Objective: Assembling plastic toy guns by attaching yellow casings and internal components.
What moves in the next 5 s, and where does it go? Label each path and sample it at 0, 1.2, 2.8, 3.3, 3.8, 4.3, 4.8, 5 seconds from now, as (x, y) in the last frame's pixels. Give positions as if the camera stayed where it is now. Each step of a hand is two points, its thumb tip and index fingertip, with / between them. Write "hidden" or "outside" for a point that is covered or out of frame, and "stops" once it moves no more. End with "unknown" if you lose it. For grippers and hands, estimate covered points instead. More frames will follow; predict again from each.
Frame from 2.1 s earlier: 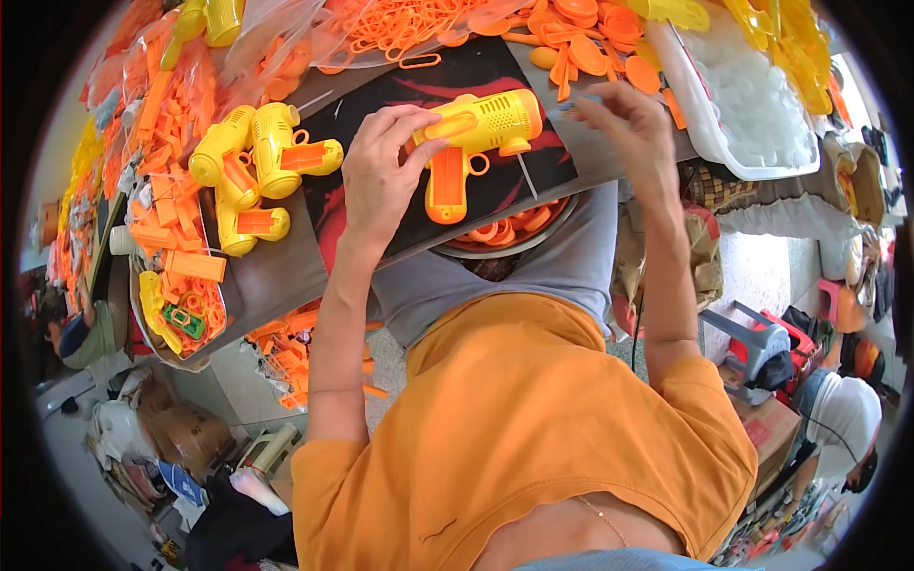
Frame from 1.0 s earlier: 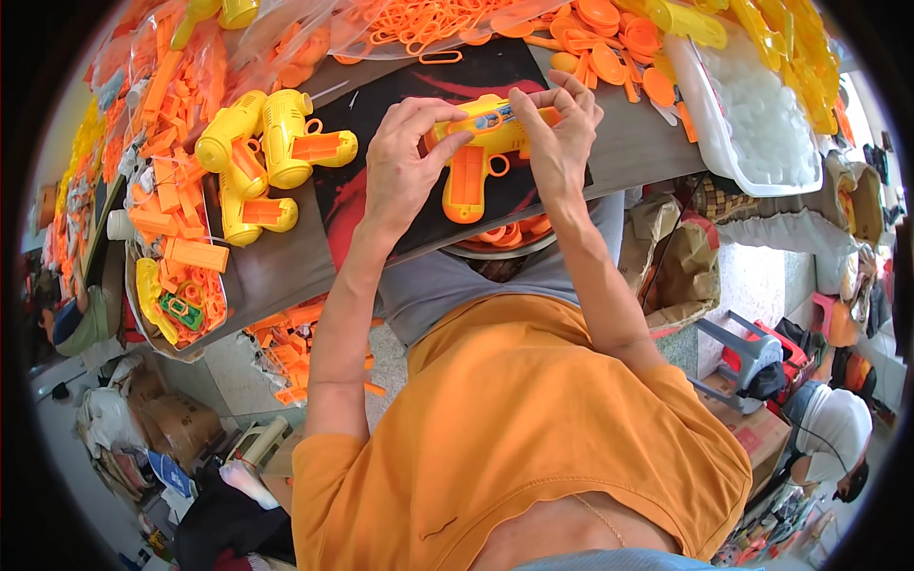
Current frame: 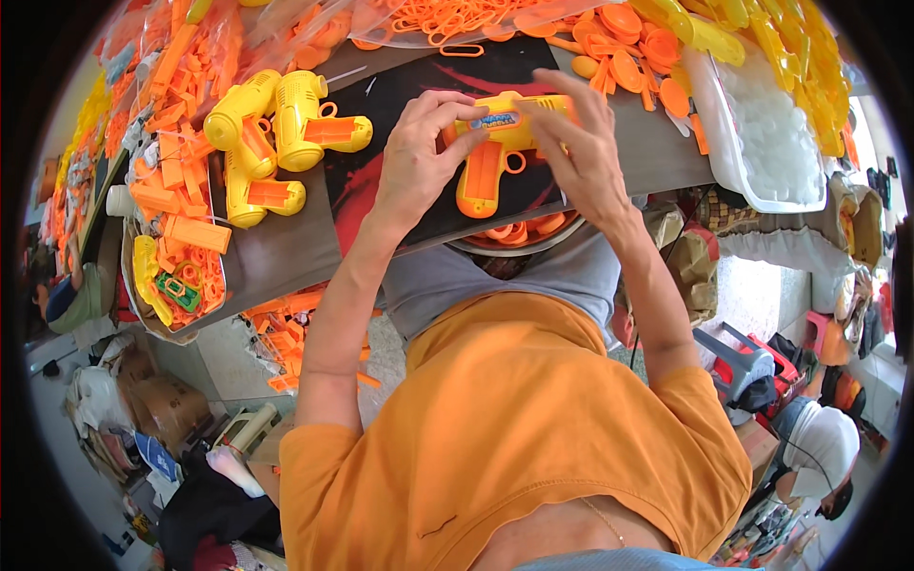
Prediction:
yellow toy gun with orange trim: (493, 134) (427, 136) (468, 140) (471, 140) (473, 136) (500, 133) stops
blue oval label: (494, 121) (458, 102) hidden hidden hidden hidden hidden hidden
blue oval label: hidden hidden hidden (635, 144) (634, 156) (626, 138) (563, 100) (532, 117)
orange oval loop: (461, 50) (461, 50) (459, 128) (456, 129) (462, 123) (493, 120) stops
left hand: (480, 136)/(481, 112) (440, 164)/(409, 111) (455, 134)/(454, 113) (450, 132)/(450, 112) (455, 129)/(456, 109) (479, 133)/(475, 113) (484, 137)/(480, 115) (485, 138)/(481, 116)
right hand: (532, 132)/(519, 106) (463, 114)/(442, 81) (579, 118)/(576, 103) (636, 174)/(637, 159) (638, 142)/(645, 132) (638, 133)/(645, 122) (583, 98)/(577, 106) (551, 103)/(550, 113)

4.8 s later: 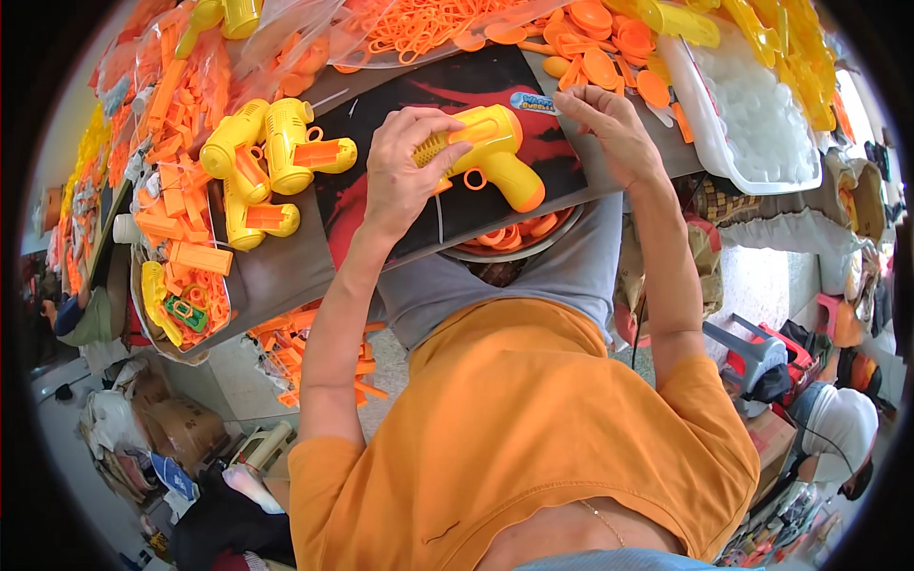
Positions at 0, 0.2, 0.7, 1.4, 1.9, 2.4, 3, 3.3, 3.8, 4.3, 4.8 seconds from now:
yellow toy gun with orange trim: (480, 143) (478, 144) (480, 147) (481, 146) (486, 152) (721, 285) hidden hidden hidden hidden hidden
yellow toy gun with orange handle inset: (293, 148) (293, 148) (293, 148) (293, 148) (293, 148) (293, 148) (293, 148) (297, 144) (298, 159) (314, 154) (321, 169)
blue oval label: (534, 103) (506, 123) (479, 132) (474, 132) (473, 137) (725, 283) hidden hidden hidden hidden hidden
left hand: (461, 148)/(454, 127) (462, 148)/(455, 128) (468, 149)/(460, 132) (464, 153)/(465, 138) (463, 158)/(466, 148) (311, 165)/(313, 145) (220, 153)/(204, 151) (304, 112)/(265, 107) (304, 139)/(266, 113) (297, 128)/(281, 108) (323, 161)/(292, 128)
right hand: (553, 98)/(550, 107) (522, 107)/(524, 117) (507, 127)/(509, 114) (508, 122)/(492, 107) (486, 130)/(486, 110) (717, 292)/(735, 272) (734, 276)/(742, 277) (718, 182)/(727, 175) (577, 94)/(589, 67) (540, 245)/(529, 230) (514, 288)/(510, 276)

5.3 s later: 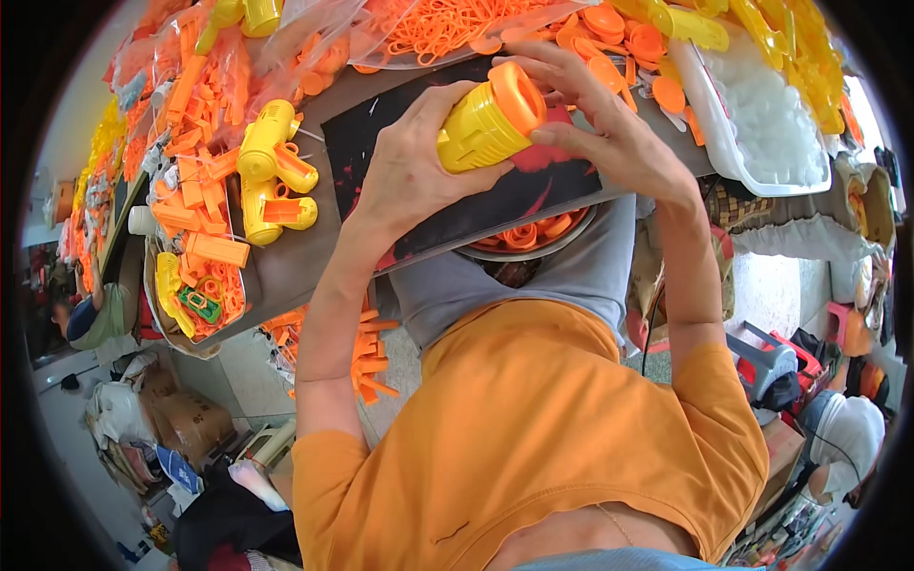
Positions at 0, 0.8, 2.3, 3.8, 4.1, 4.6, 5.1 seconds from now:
yellow toy gun with orange handle inset: (478, 131) (476, 113) (398, 156) (408, 95) (429, 127) (420, 124) (480, 129)
orange nozzle ring: (518, 97) (517, 94) (369, 91) (353, 68) (356, 108) (402, 127) (445, 146)
left hand: (507, 166)/(484, 85) (499, 152)/(475, 37) (372, 149)/(387, 99) (432, 90)/(374, 68) (431, 154)/(433, 81) (456, 159)/(408, 109) (502, 160)/(464, 95)
right hand: (532, 133)/(510, 54) (554, 114)/(493, 74) (564, 80)/(555, 63) (444, 126)/(449, 71) (463, 131)/(470, 81) (600, 37)/(602, 32) (552, 54)/(526, 59)

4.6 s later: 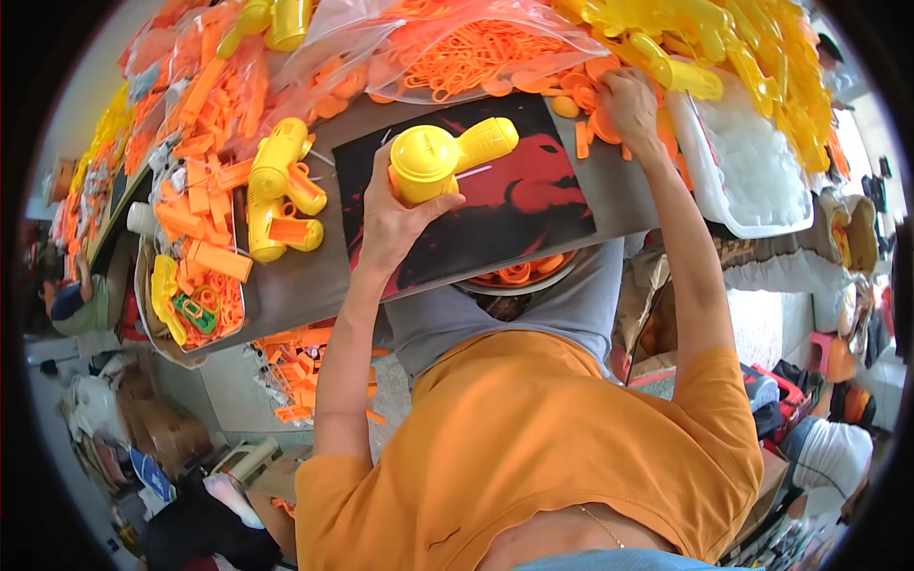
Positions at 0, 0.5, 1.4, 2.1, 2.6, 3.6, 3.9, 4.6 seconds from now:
yellow toy gun with orange handle inset: (433, 160) (488, 169) (526, 212) (388, 212) (375, 205) (467, 201) (503, 225) (372, 253)
orange nozzle ring: (418, 162) (455, 184) hidden hidden hidden hidden hidden (319, 215)
round orange end cap: hidden (531, 132) hidden (383, 189) (366, 183) (463, 161) (532, 225) (403, 297)
left hand: (464, 197)/(423, 145) (506, 201)/(478, 137) (535, 236)/(539, 183) (418, 230)/(361, 176) (412, 217)/(347, 166) (493, 215)/(451, 141) (499, 260)/(508, 186) (333, 230)/(344, 210)
right hand: (602, 83)/(605, 78) (563, 105)/(538, 107) (511, 159)/(510, 164) (510, 97)/(512, 81) (502, 95)/(510, 87) (516, 116)/(471, 134) (531, 154)/(530, 198) (443, 12)/(445, 9)

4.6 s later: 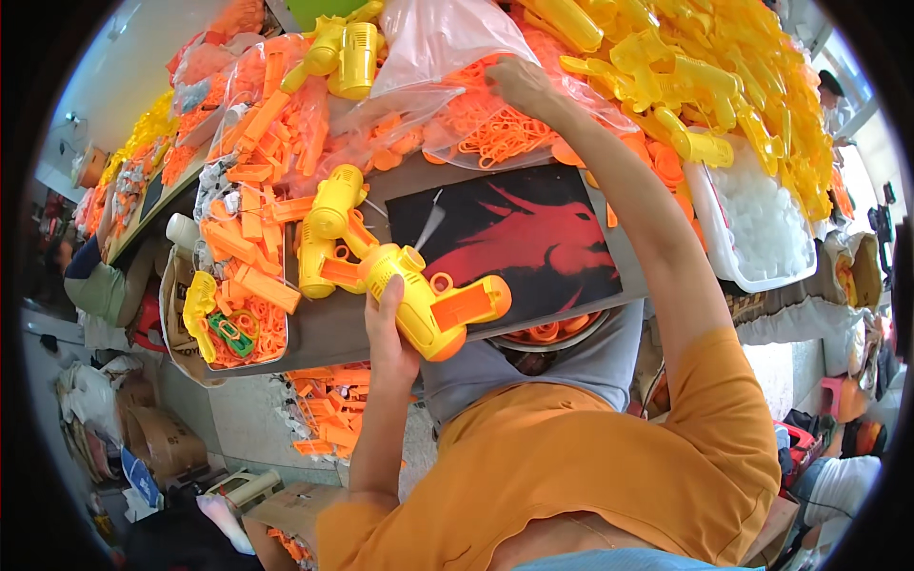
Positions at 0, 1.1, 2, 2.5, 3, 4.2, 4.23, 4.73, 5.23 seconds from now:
yellow toy gun with orange handle inset: (421, 303) (481, 256) (508, 243) (508, 251) (489, 256) (500, 258) (502, 256) (507, 246) (507, 243)
blue oval label: hidden hidden hidden hidden hidden hidden hidden (679, 229) (654, 292)
orange nozzle ring: (374, 261) (474, 203) (501, 211) (533, 238) (536, 245) hidden hidden (555, 232) (553, 230)
orange oval loop: hidden (537, 234) hidden hidden hidden hidden hidden (493, 239) (493, 236)
left hand: (389, 277)/(396, 260) (496, 246)/(466, 198) (539, 237)/(488, 189) (529, 271)/(531, 200) (465, 273)/(476, 231) (489, 236)/(488, 221) (490, 236)/(488, 221) (481, 238)/(479, 223) (479, 237)/(477, 222)
right hand: (491, 82)/(493, 79) (542, 239)/(543, 228) (538, 240)/(525, 207) (556, 241)/(550, 225) (533, 143)/(526, 133) (511, 230)/(509, 224) (509, 232)/(507, 226) (676, 249)/(681, 236) (665, 299)/(672, 286)

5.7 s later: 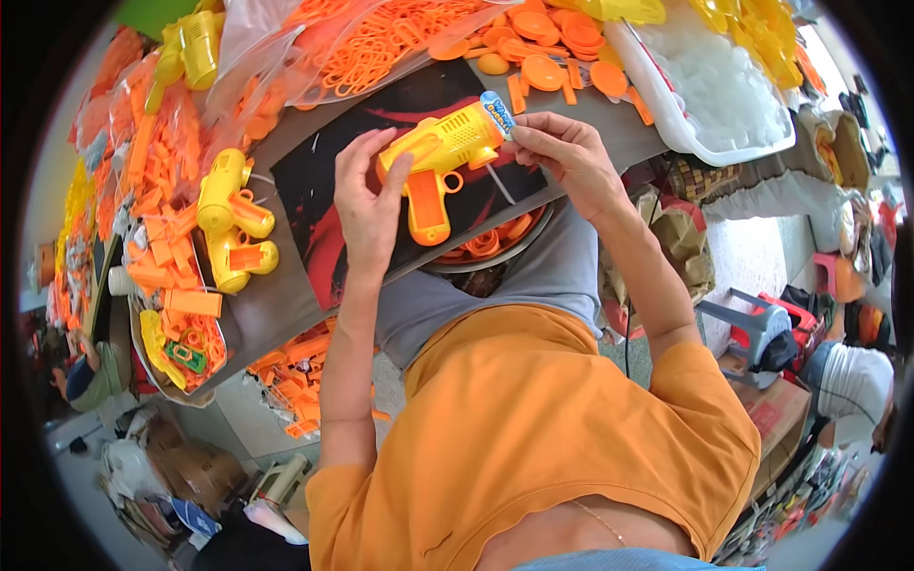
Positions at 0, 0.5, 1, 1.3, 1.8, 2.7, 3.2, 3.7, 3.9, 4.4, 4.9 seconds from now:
yellow toy gun with orange handle inset: (436, 153) (421, 160) (429, 155) (432, 158) (426, 161) (427, 161) (385, 163) (403, 170) (403, 170) (401, 180) (393, 191)
blue oval label: (498, 116) (441, 128) (455, 133) (428, 146) (421, 151) (424, 152) hidden hidden hidden hidden hidden
round orange end cap: hidden hidden hidden hidden hidden hidden (393, 133) (426, 141) (426, 141) hidden hidden
orange oval loop: hidden hidden hidden hidden hidden hidden hidden (398, 93) (401, 88) (392, 164) hidden
left hand: (411, 156)/(394, 135) (417, 151)/(401, 122) (415, 167)/(404, 148) (412, 165)/(404, 148) (416, 166)/(404, 151) (407, 176)/(411, 158) (388, 198)/(351, 143) (383, 111)/(372, 74) (390, 104)/(386, 84) (367, 155)/(376, 137) (392, 173)/(387, 148)
right hand: (521, 130)/(509, 126) (473, 130)/(478, 134) (471, 121)/(484, 123) (452, 134)/(464, 123) (465, 149)/(427, 134) (445, 170)/(423, 123) (388, 54)/(384, 43) (402, 73)/(394, 63) (398, 74)/(400, 71) (388, 145)/(395, 138) (387, 162)/(391, 154)

